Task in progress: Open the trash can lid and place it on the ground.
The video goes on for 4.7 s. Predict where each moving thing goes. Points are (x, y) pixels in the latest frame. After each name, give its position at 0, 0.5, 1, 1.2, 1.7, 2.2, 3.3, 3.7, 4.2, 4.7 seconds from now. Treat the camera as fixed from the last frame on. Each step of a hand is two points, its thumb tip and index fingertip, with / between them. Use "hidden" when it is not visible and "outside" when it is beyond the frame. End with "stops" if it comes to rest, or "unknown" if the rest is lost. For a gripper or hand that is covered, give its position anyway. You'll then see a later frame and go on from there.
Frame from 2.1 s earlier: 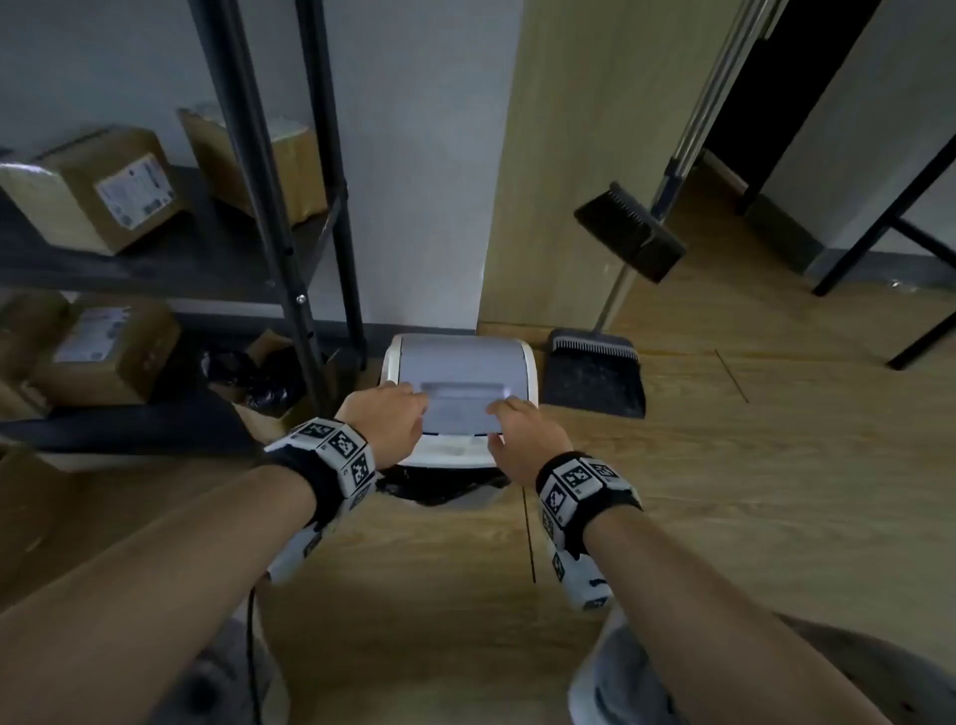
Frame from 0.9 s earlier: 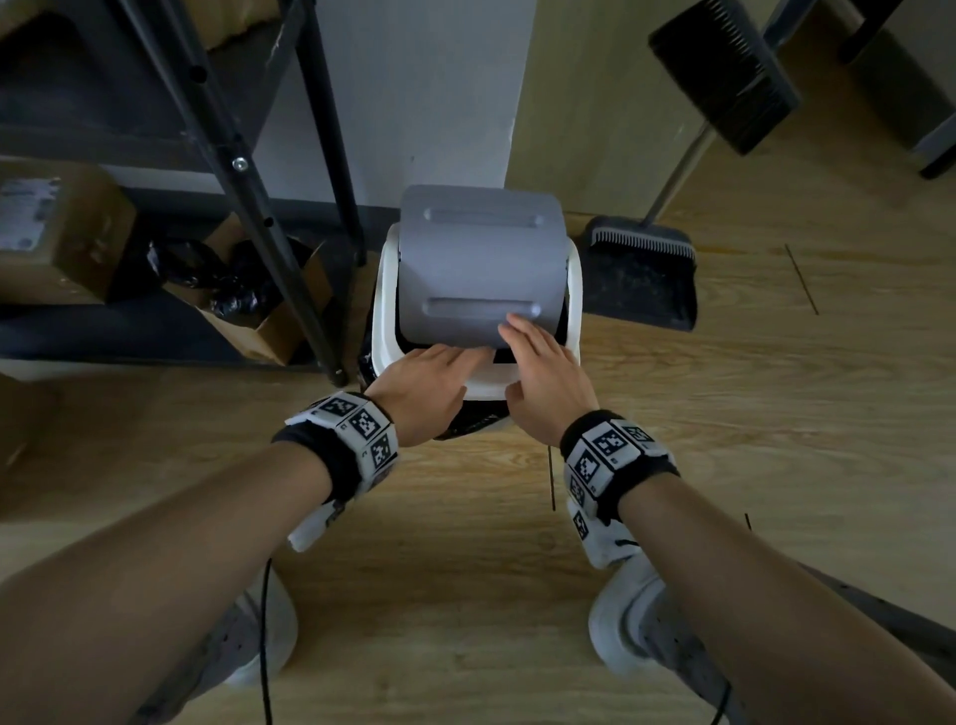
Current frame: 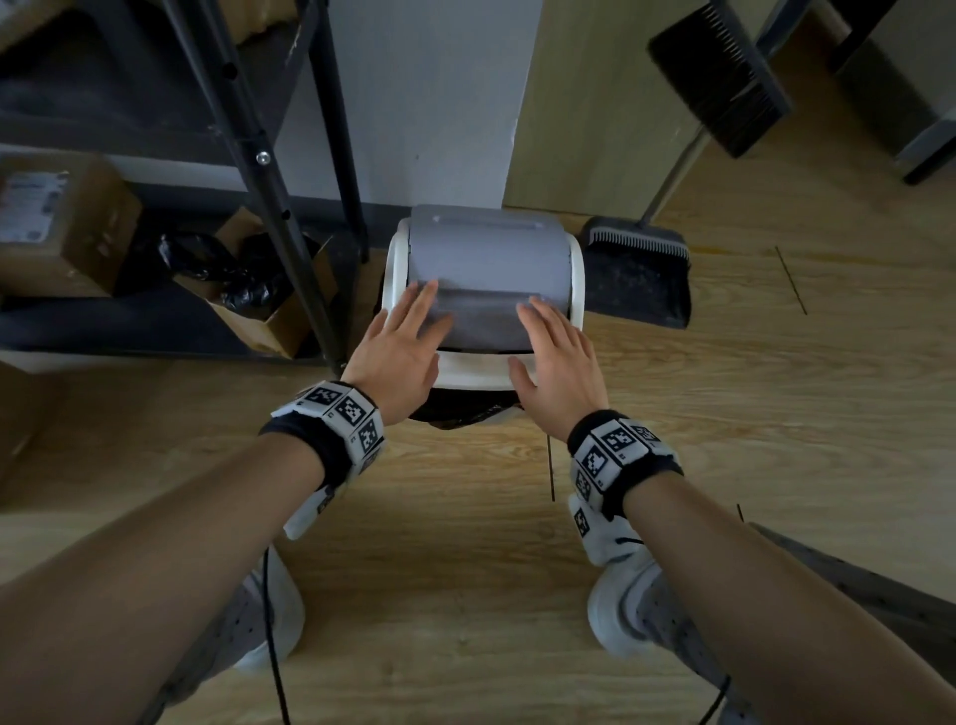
white and gray trash can lid: (485, 294) (486, 301) (486, 301) (485, 301) (484, 300) (488, 277) (728, 412) (678, 431) (674, 428) (686, 428)
left hand: (437, 355)/(452, 308) (408, 327)/(388, 263) (411, 331)/(388, 289) (412, 337)/(387, 304) (405, 336)/(398, 327) (413, 329)/(401, 310) (675, 424)/(647, 395) (643, 435)/(614, 425) (619, 437)/(602, 424) (632, 436)/(627, 425)
right hand: (515, 356)/(523, 303) (567, 338)/(585, 294) (558, 341)/(579, 309) (558, 350)/(580, 323) (562, 359)/(561, 343) (564, 346)/(567, 321) (769, 503)/(769, 491) (713, 494)/(715, 488) (706, 489)/(718, 483) (726, 494)/(733, 489)

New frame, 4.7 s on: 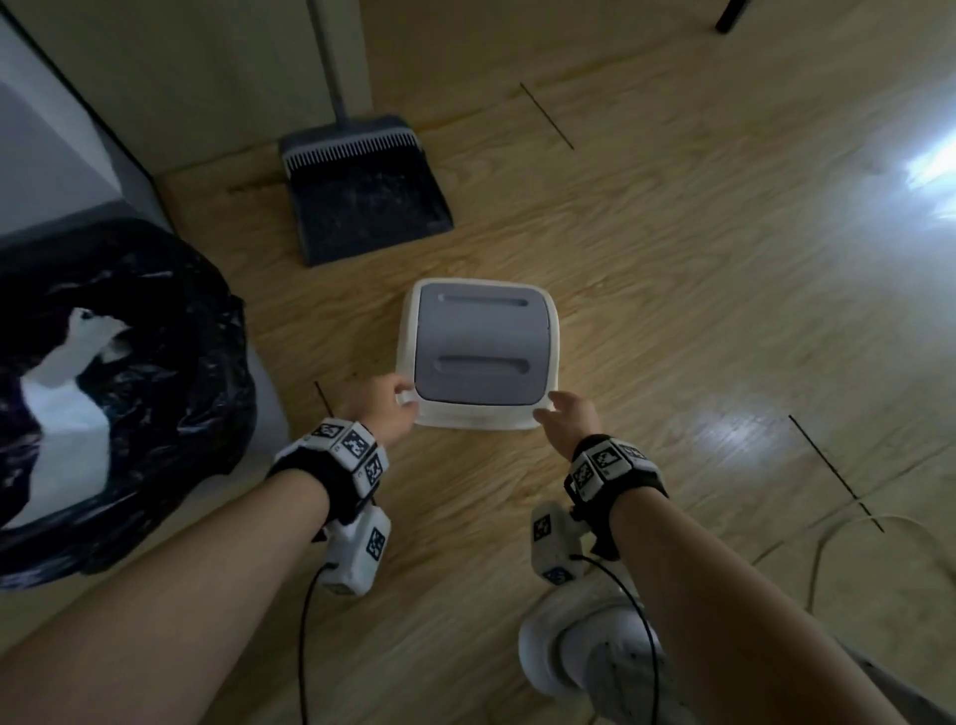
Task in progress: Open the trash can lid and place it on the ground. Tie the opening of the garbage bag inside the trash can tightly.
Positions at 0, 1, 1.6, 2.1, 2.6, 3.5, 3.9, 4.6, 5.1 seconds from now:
white and gray trash can lid: (480, 351) (423, 402) stops
black garbage bag: (119, 392) (119, 392) (119, 392) (119, 392) (119, 392) (119, 392) (119, 392) (113, 382) (73, 378)
white paper strip: (64, 416) (64, 416) (64, 416) (73, 409) (106, 404) (104, 387) stops
left hand: (413, 402)/(410, 387) outside/(1, 585) outside (21, 566)/(53, 495) (15, 550)/(29, 507) outside (17, 628)/(2, 601) outside outside
right hand: (536, 410)/(549, 393) (127, 548)/(139, 498) (73, 562)/(56, 491) (63, 491)/(38, 440) (31, 510)/(25, 431) (60, 578)/(54, 513) (121, 559)/(176, 526) (170, 522)/(162, 519) (130, 485)/(135, 493)

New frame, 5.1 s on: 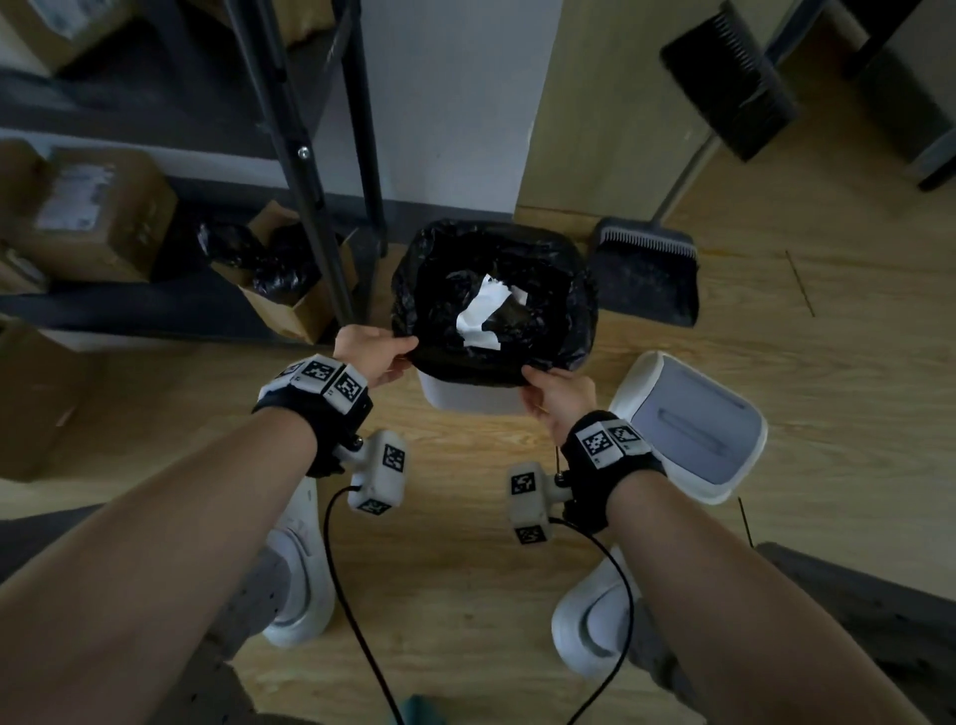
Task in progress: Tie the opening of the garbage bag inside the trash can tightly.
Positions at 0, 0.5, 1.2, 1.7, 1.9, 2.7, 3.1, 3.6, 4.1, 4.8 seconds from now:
black garbage bag: (494, 302) (505, 293) (498, 296) (495, 298) (493, 298) (497, 291) (497, 295) (501, 284) (477, 292) (474, 287)
left hand: (417, 340)/(411, 343) (464, 284)/(449, 278) (413, 260)/(415, 254) (422, 261)/(422, 258) (417, 256)/(414, 251) (433, 239)/(432, 226) (441, 243)/(439, 228) (439, 238)/(445, 231) (399, 257)/(402, 245) (373, 238)/(383, 228)
right hand: (521, 373)/(532, 377) (558, 343)/(570, 345) (619, 288)/(615, 307) (580, 311)/(586, 326) (602, 295)/(593, 294) (590, 232)/(590, 242) (589, 210)/(580, 226) (576, 162)/(568, 147) (507, 200)/(510, 199) (519, 197)/(502, 194)

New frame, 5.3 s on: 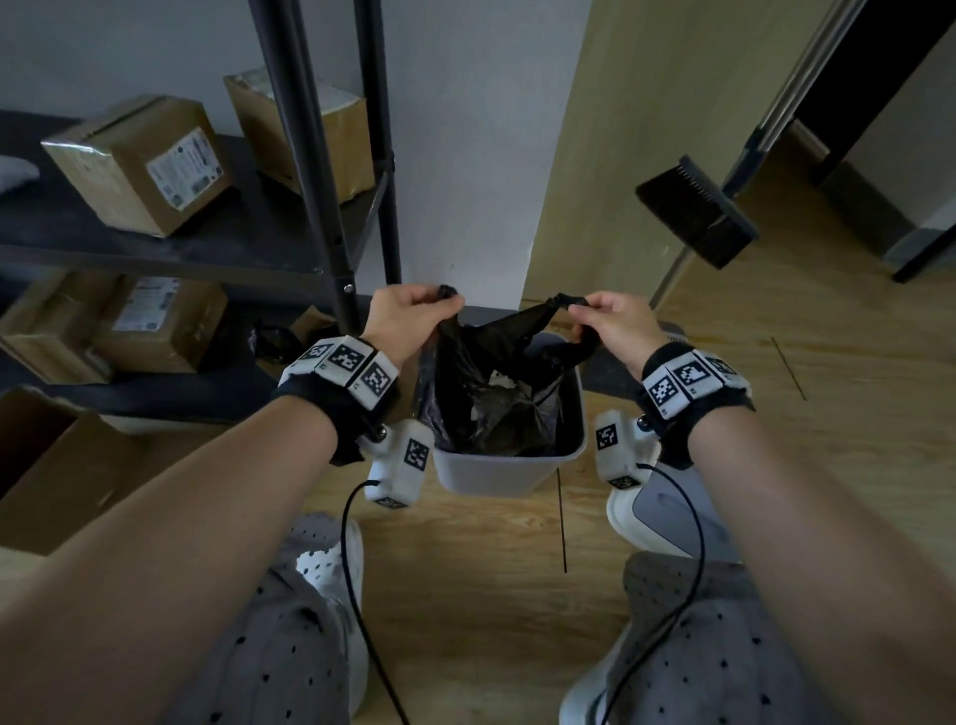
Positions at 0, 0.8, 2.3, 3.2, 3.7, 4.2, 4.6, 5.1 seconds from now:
left hand: (465, 300)/(462, 302) (494, 319)/(491, 306) (496, 327)/(493, 319) (484, 322)/(487, 319) (507, 337)/(506, 328) (495, 321)/(499, 329) (469, 339)/(504, 331) (494, 350)/(499, 330)
right hand: (569, 307)/(568, 323) (528, 320)/(521, 311) (506, 342)/(499, 324) (510, 323)/(512, 318) (518, 322)/(505, 312) (523, 337)/(518, 327) (499, 346)/(498, 345) (509, 347)/(501, 340)

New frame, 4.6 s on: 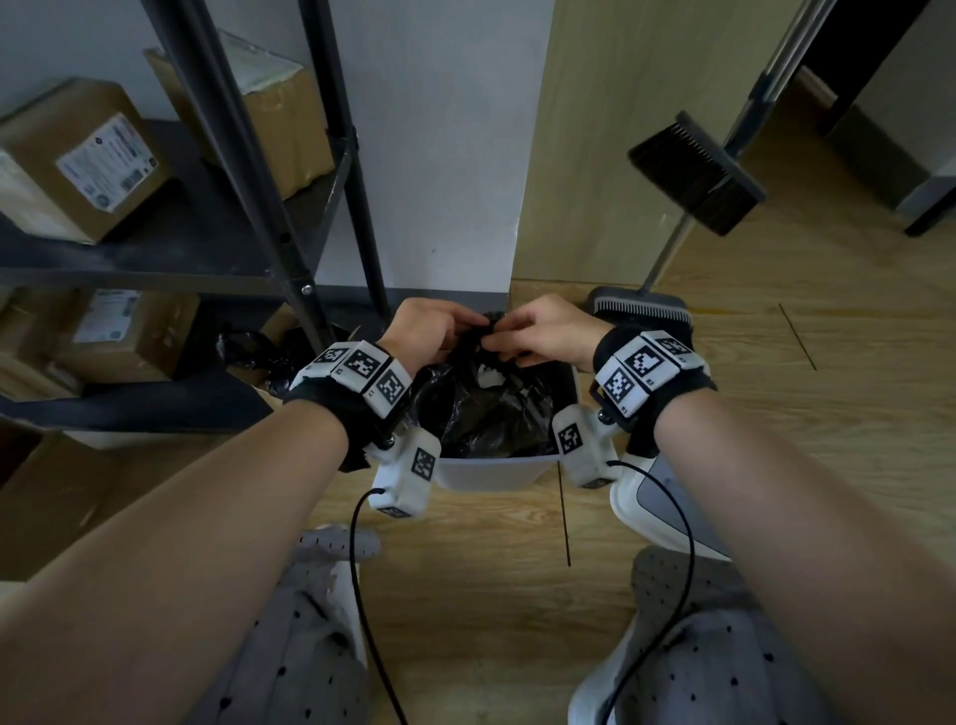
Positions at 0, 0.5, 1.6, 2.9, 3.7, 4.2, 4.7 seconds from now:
left hand: (448, 337)/(486, 326) (476, 347)/(480, 327) (474, 324)/(470, 304) (490, 326)/(498, 312) (510, 332)/(508, 326) (499, 314)/(497, 324) (457, 308)/(462, 321)
right hand: (481, 344)/(481, 342) (493, 344)/(485, 335) (518, 353)/(504, 340) (549, 313)/(554, 315) (513, 315)/(515, 314) (528, 313)/(529, 316) (550, 339)/(546, 342)

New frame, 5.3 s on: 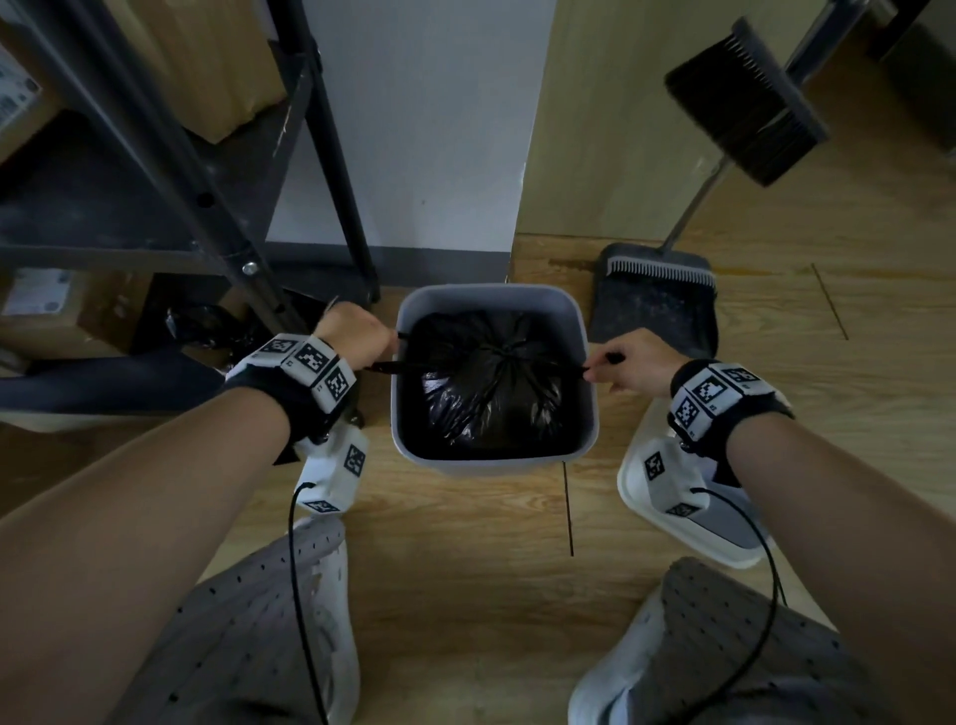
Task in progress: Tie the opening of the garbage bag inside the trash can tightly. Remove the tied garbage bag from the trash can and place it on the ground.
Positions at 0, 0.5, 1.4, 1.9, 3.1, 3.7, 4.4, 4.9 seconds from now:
black garbage bag: (490, 387) (496, 392) (491, 386) (495, 368) (722, 262) (674, 287) (683, 291) (715, 290)
left hand: (393, 338)/(391, 350) (485, 330)/(480, 311) (468, 361)/(462, 364) (460, 300)/(455, 301) (703, 167)/(716, 167) (664, 234)/(668, 231) (675, 246)/(681, 228) (706, 229)/(697, 224)
right hand: (585, 376)/(580, 372) (580, 316)/(573, 305) (524, 396)/(525, 368) (529, 319)/(535, 332) (796, 199)/(795, 198) (723, 256)/(716, 253) (734, 268)/(728, 251) (797, 249)/(789, 248)

